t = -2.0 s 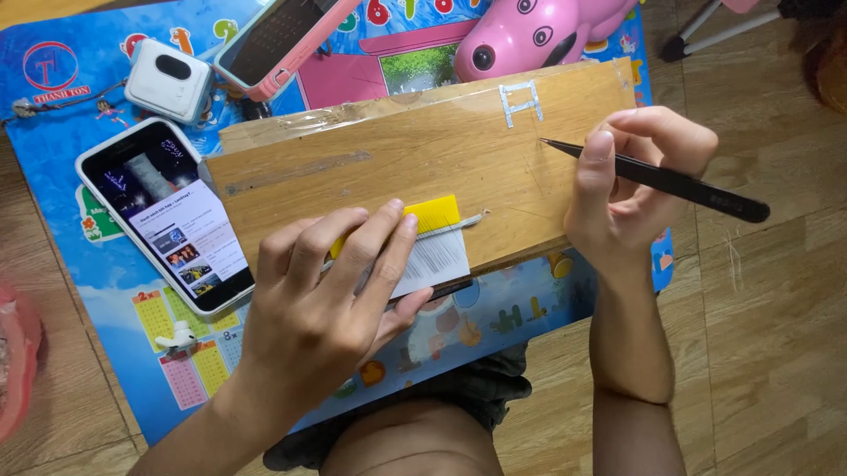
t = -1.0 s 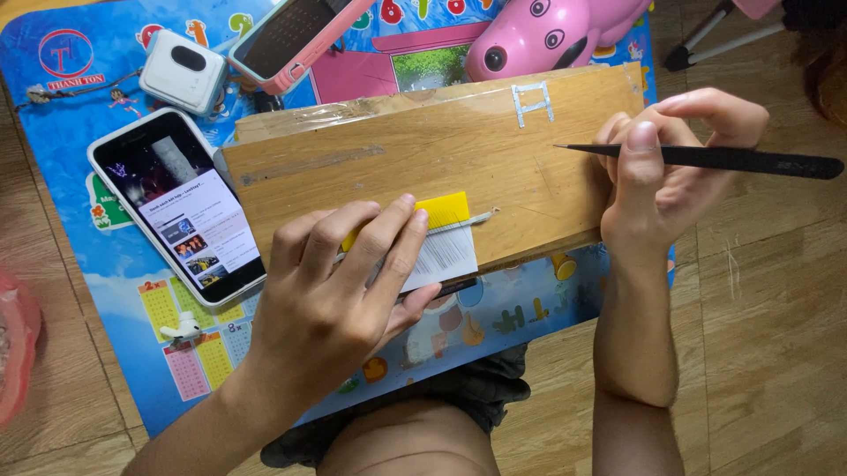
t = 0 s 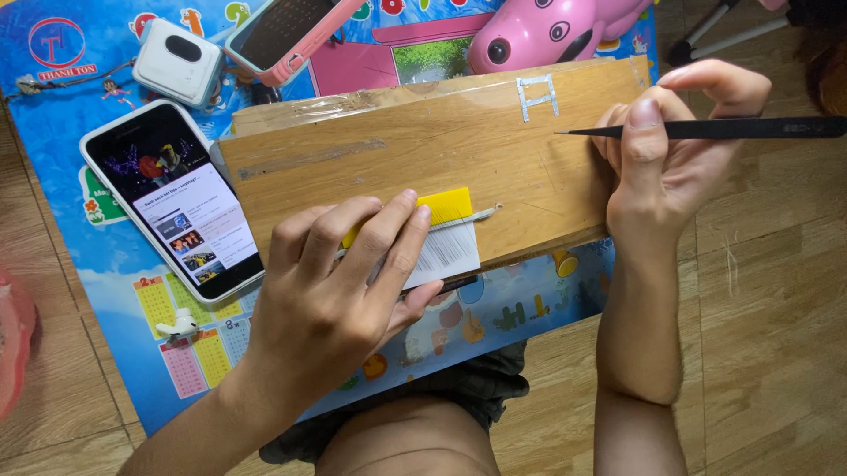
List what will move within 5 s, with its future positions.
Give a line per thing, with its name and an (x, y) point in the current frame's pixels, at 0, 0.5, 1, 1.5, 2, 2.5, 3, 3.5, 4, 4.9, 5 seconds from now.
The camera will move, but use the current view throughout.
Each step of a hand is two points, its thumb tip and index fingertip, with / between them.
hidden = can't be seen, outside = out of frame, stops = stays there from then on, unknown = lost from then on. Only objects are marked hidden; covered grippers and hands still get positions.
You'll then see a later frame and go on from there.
black tweezers: (705, 130) (710, 131) (626, 219) (629, 226) (628, 234) (627, 232) (626, 229) stops
left hand: (444, 268)/(420, 214) (444, 269)/(421, 211) (449, 263)/(427, 203) (453, 258)/(431, 197) (452, 258)/(432, 198) (450, 256)/(430, 197) (451, 258)/(431, 199) (452, 256)/(434, 201) (443, 252)/(462, 206) stops
right hand: (645, 100)/(674, 93) (653, 95)/(689, 85) (565, 206)/(597, 195) (568, 212)/(605, 211) (565, 216)/(600, 215) (562, 216)/(594, 213) stops

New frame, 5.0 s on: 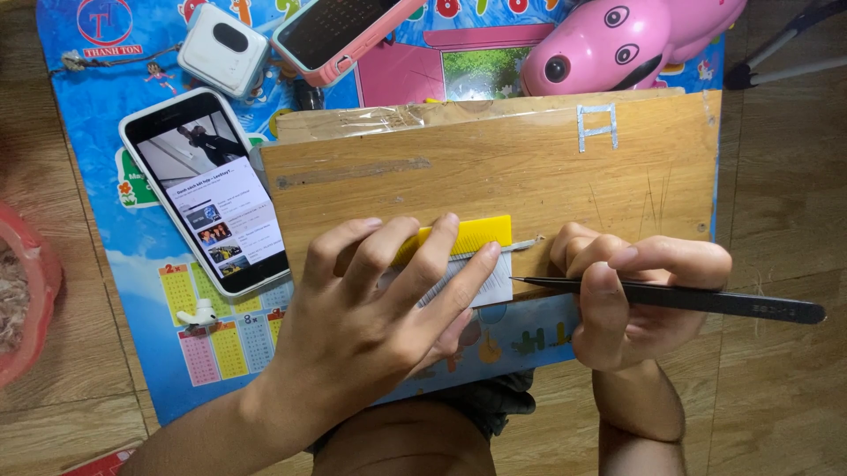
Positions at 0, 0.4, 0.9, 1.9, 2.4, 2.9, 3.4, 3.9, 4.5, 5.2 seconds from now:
black tweezers: (672, 296) (670, 299) (679, 294) (678, 298) (804, 328) (790, 325) (785, 304) (777, 300) (783, 296) (789, 292)
left hand: (468, 286)/(493, 251) (468, 287)/(493, 251) (464, 293)/(491, 241) (463, 299)/(466, 233) (460, 302)/(465, 240) (462, 299)/(466, 240) (463, 305)/(462, 241) stops
right hand: (602, 270)/(638, 273) (598, 271)/(636, 269) (612, 266)/(644, 264) (613, 272)/(650, 269) (739, 271)/(794, 275) (716, 283)/(758, 267) (717, 260)/(756, 249) (711, 248)/(747, 247) (714, 242)/(745, 242) (721, 239)/(757, 240)

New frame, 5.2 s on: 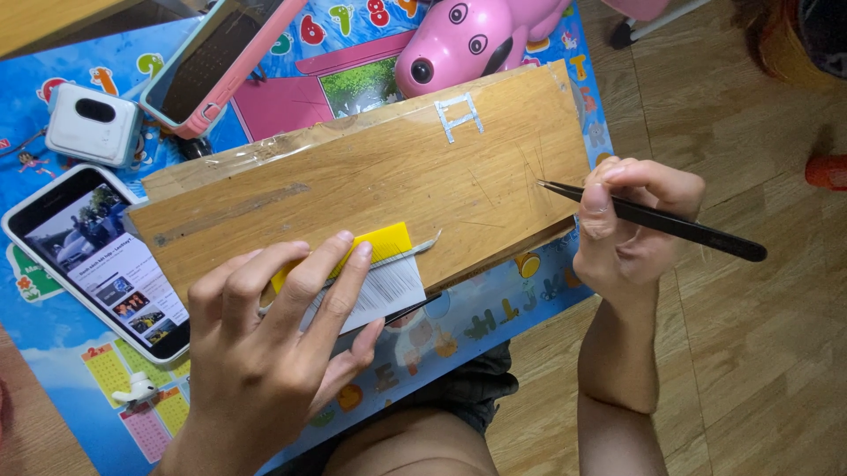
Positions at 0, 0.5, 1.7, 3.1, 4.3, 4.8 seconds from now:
black tweezers: (655, 219) (653, 216) (660, 224) (636, 182) (631, 284) (618, 273)
left hand: (380, 310)/(362, 251) (381, 308)/(360, 250) (380, 311)/(363, 251) (378, 313)/(361, 255) (395, 326)/(375, 264) (390, 339)/(375, 273)
right hand: (593, 188)/(621, 181) (591, 188)/(620, 178) (593, 191)/(619, 184) (572, 154)/(600, 142) (556, 268)/(575, 249) (552, 245)/(569, 234)

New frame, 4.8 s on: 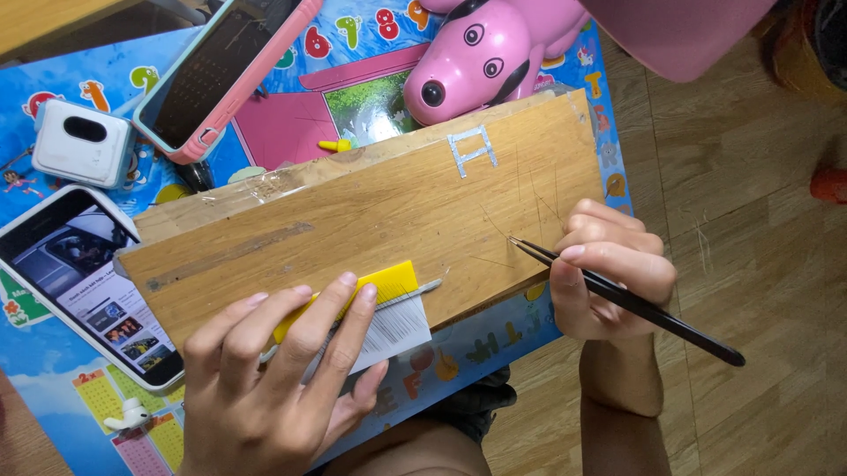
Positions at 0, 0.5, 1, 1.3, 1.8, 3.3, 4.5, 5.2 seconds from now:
black tweezers: (629, 300) (645, 314) (678, 308) (706, 278) (780, 279) (710, 293) (689, 291) (664, 312)
left hand: (386, 363)/(371, 290) (387, 356)/(371, 288) (385, 361)/(367, 286) (384, 358)/(365, 283) (386, 359)/(364, 283) (384, 348)/(365, 283) (387, 345)/(367, 279) (387, 335)/(369, 274)
right hand: (559, 267)/(577, 255) (576, 282)/(578, 275) (601, 279)/(609, 268) (639, 266)/(641, 250) (703, 252)/(714, 243) (633, 261)/(634, 256) (614, 257)/(612, 259) (593, 305)/(583, 280)

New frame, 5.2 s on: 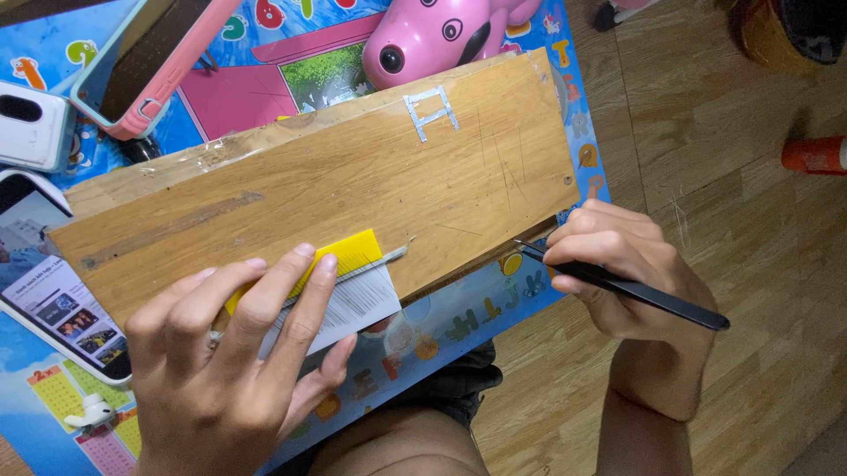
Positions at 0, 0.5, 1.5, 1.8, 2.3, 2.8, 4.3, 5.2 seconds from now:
black tweezers: (625, 286) (608, 262) (661, 268) (661, 226) (617, 183) (583, 202) (580, 263) (610, 240)
left hand: (349, 325)/(329, 264) (351, 325)/(331, 264) (354, 327)/(332, 261) (357, 325)/(333, 256) (349, 330)/(328, 266) (343, 331)/(326, 268) (354, 355)/(338, 282) (357, 346)/(339, 280)
right hand: (557, 283)/(547, 259) (546, 265)/(541, 263) (577, 288)/(567, 275) (595, 256)/(571, 252) (532, 189)/(538, 195) (504, 196)/(513, 198) (500, 247)/(504, 237) (538, 230)/(537, 218)

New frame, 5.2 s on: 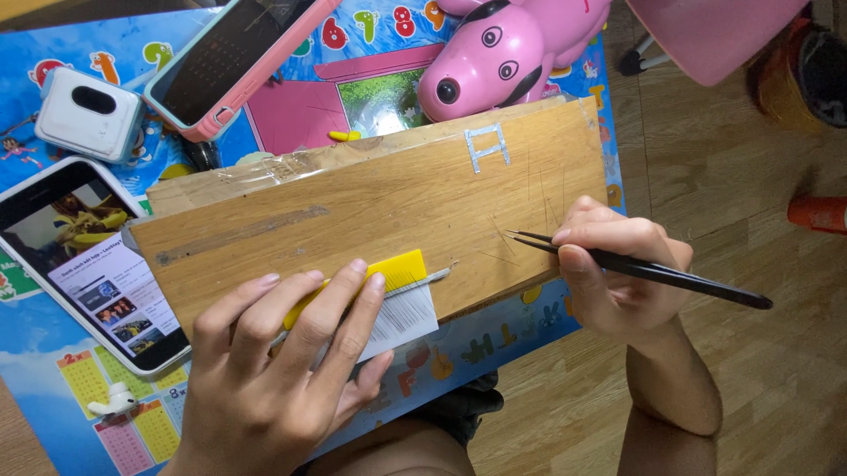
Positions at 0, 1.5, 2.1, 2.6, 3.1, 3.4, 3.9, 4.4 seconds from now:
black tweezers: (639, 268) (626, 264) (622, 266) (623, 257) (626, 252) (628, 251) (660, 251) (666, 264)
left hand: (392, 346)/(379, 280) (391, 333)/(377, 264) (474, 254)/(491, 197) (493, 228)/(515, 198) (474, 231)/(497, 195) (475, 243)/(507, 197) (465, 249)/(494, 201) (454, 238)/(486, 202)
right hand: (570, 252)/(569, 241) (561, 234)/(567, 234) (563, 239)/(566, 235) (560, 230)/(564, 226) (562, 227)/(561, 200) (562, 224)/(561, 201) (594, 222)/(596, 202) (607, 240)/(610, 220)

